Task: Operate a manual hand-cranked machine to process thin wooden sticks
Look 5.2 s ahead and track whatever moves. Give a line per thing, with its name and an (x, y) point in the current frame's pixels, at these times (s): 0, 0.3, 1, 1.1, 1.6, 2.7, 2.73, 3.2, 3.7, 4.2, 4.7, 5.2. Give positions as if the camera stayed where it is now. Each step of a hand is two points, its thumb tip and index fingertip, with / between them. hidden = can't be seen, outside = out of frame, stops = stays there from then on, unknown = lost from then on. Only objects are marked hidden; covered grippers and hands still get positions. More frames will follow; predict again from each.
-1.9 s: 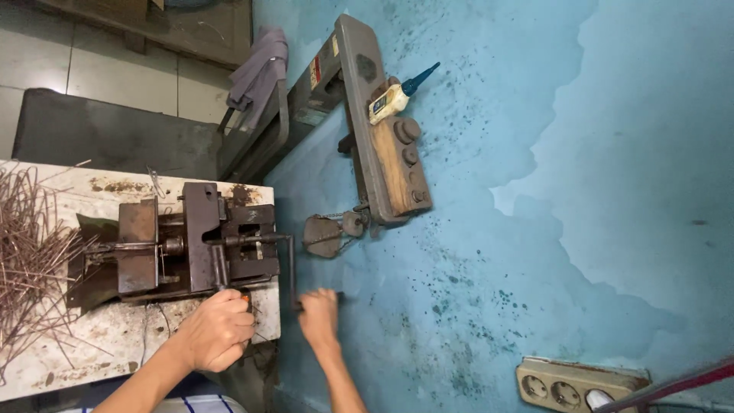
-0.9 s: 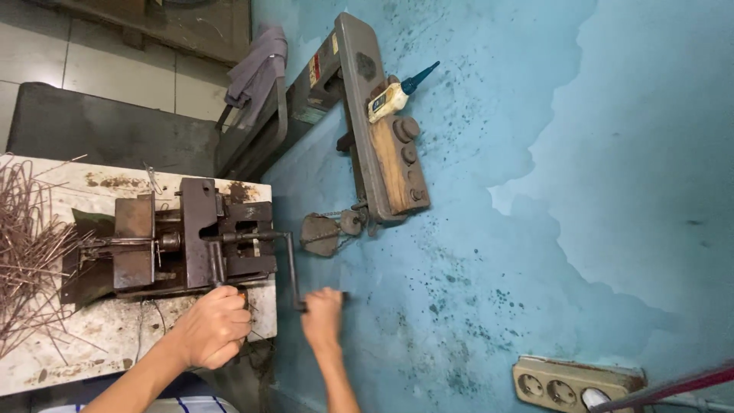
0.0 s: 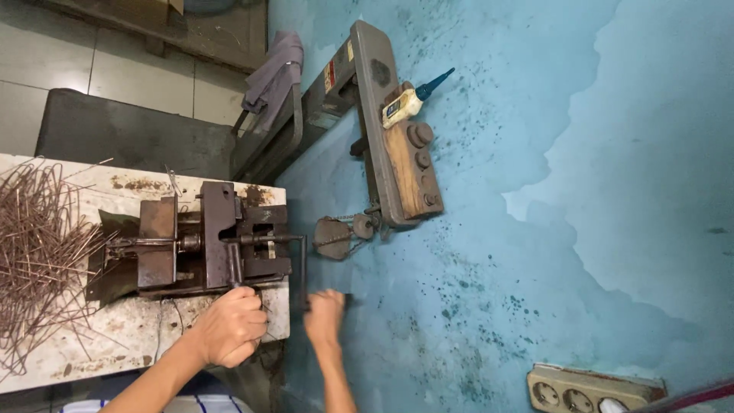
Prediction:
metal hand crank with shaft: (304, 250) (317, 226) (298, 237) (297, 236) (301, 238) (301, 237) (301, 237) (303, 234) stops
hinged metal clamp lever with handle: (233, 259) (240, 258) (235, 255) (235, 249) (241, 256) (224, 119) (223, 119) (219, 115) stops
left hand: (255, 338)/(247, 337) (257, 333)/(246, 335) (258, 337)/(254, 330) (252, 324)/(259, 293) (212, 293)/(235, 232) (198, 107)/(230, 142) (198, 108)/(229, 141) (209, 243)/(184, 183) (195, 260)/(169, 204) (194, 256)/(166, 204) stops
right hand: (317, 308)/(309, 302) (350, 204)/(345, 195) (291, 274)/(295, 247) (292, 273)/(292, 250) (283, 272)/(294, 250) (278, 265)/(293, 244) (278, 266)/(293, 243) (300, 236)/(295, 226) (303, 239)/(302, 229) stops

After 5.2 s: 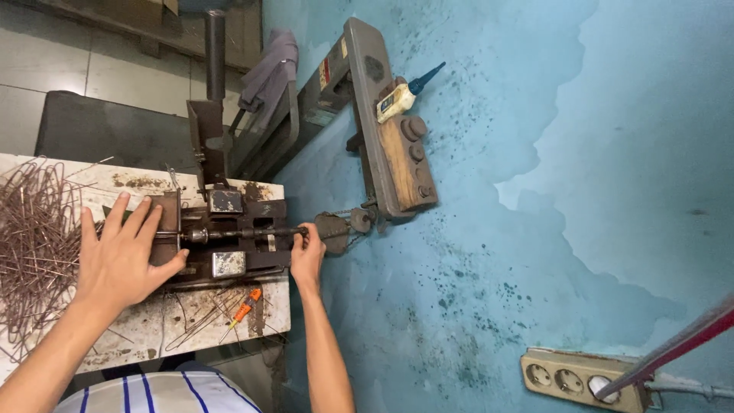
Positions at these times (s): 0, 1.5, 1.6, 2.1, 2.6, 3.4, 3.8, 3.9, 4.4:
thin U-bent wire stick: (166, 234) (152, 237) (152, 238) (154, 238) (153, 236) (153, 237) (150, 239) stops
left hand: (189, 253)/(157, 205) (179, 256)/(102, 213) (179, 257)/(103, 215) (179, 257)/(110, 216) (181, 257)/(112, 216) (179, 258)/(114, 220) (179, 257)/(117, 222) (179, 257)/(121, 223) (179, 253)/(140, 232)
right hand: (300, 234)/(297, 232) (198, 240)/(192, 243) (199, 241)/(192, 243) (194, 239)/(186, 239) (202, 240)/(191, 241) (198, 238)/(196, 240) (215, 244)/(219, 249) (206, 242)/(208, 241) (209, 241)/(211, 232)

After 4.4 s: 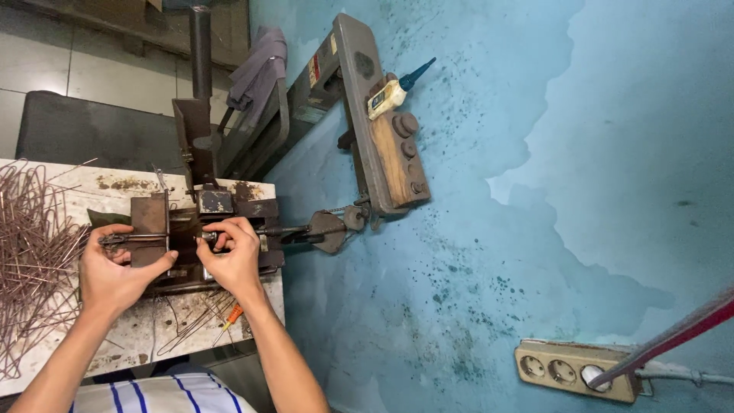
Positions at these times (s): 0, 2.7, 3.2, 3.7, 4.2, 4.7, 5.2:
thin U-bent wire stick: hidden hidden hidden (121, 205) (138, 232) (151, 236) (141, 233)
right hand: (202, 239)/(203, 230) (242, 232)/(240, 231) (241, 234)/(240, 232) (190, 236)/(194, 210) (191, 241)/(181, 233) (204, 234)/(194, 230) (196, 239)/(173, 231)

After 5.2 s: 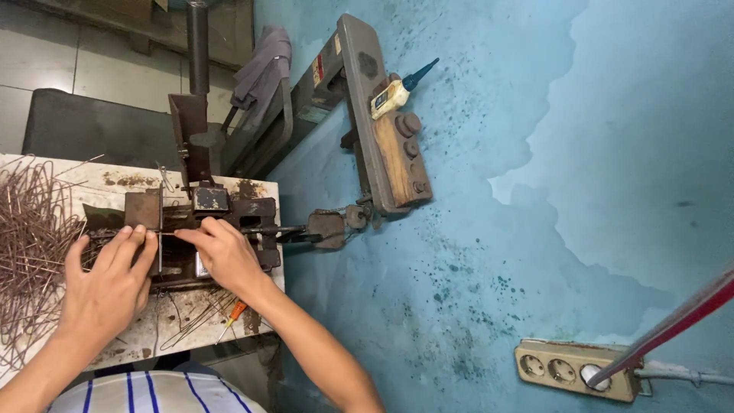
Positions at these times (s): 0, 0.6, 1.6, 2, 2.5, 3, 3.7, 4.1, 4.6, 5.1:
metal hand crank with shaft: (299, 229) (299, 229) (299, 229) (299, 229) (299, 229) (299, 229) (298, 226) (300, 228) (294, 230) (284, 225)
left hand: (149, 275)/(153, 233) (154, 277)/(154, 229) (164, 285)/(155, 230) (160, 282)/(159, 229) (183, 261)/(154, 230) (178, 272)/(170, 224) (179, 274)/(173, 222) (179, 270)/(172, 225) (178, 272)/(170, 229) (181, 265)/(154, 214)
right hand: (200, 239)/(178, 231) (202, 248)/(178, 228) (186, 255)/(172, 236) (153, 283)/(166, 267) (174, 317)/(188, 295) (285, 259)/(283, 246) (295, 218)/(293, 226) (295, 219)/(293, 230) (290, 216)/(288, 233) (285, 219)/(284, 220)

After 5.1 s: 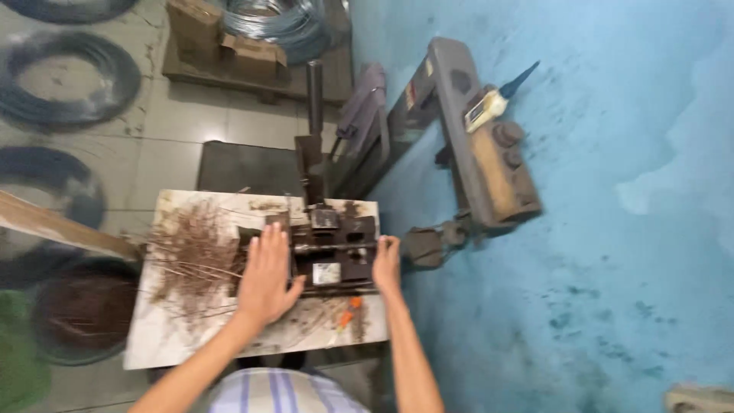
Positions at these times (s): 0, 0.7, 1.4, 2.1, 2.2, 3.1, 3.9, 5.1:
metal hand crank with shaft: (383, 245) (378, 251) (376, 250) (378, 250) (377, 248) (379, 251) (380, 250) (384, 260)
hinged metal clamp lever with handle: (313, 147) (313, 147) (313, 147) (313, 147) (313, 147) (315, 161) (326, 265) (327, 269)
left hand: (302, 278)/(284, 236) (301, 280)/(277, 233) (300, 280)/(276, 234) (300, 280)/(281, 235) (301, 280)/(280, 236) (311, 160)/(307, 169) (304, 298)/(320, 251) (352, 308)/(333, 321)
right hand: (384, 239)/(383, 241) (360, 243)/(372, 249) (363, 242)/(372, 246) (356, 241)/(377, 245) (353, 239)/(375, 245) (360, 242)/(377, 246) (359, 243)/(374, 246) (381, 309)/(387, 312)

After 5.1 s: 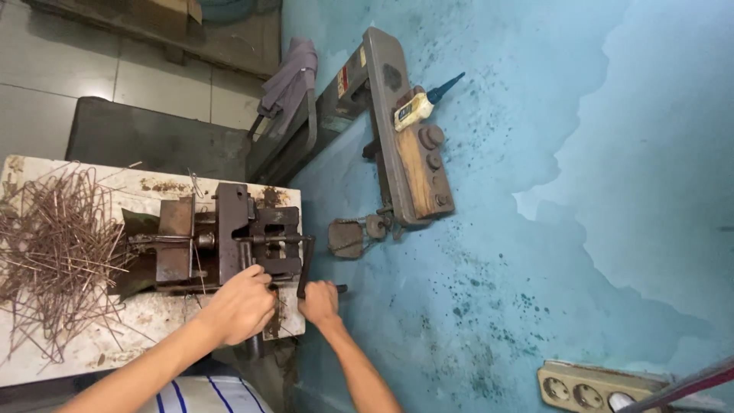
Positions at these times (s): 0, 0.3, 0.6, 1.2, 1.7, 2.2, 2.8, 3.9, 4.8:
metal hand crank with shaft: (309, 249) (312, 249) (315, 246) (313, 221) (303, 236) (311, 251) (308, 223) (314, 227) (309, 252)
left hand: (271, 304)/(249, 319) (268, 310)/(253, 327) (259, 331)/(245, 327) (257, 327)/(244, 327) (256, 330)/(246, 327) stops
right hand: (303, 299)/(309, 302) (325, 308)/(325, 319) (344, 287)/(345, 303) (341, 180)/(340, 178) (296, 233)/(298, 215) (345, 312)/(339, 313) (315, 194)/(317, 169) (360, 206)/(356, 202) (331, 316)/(316, 309)

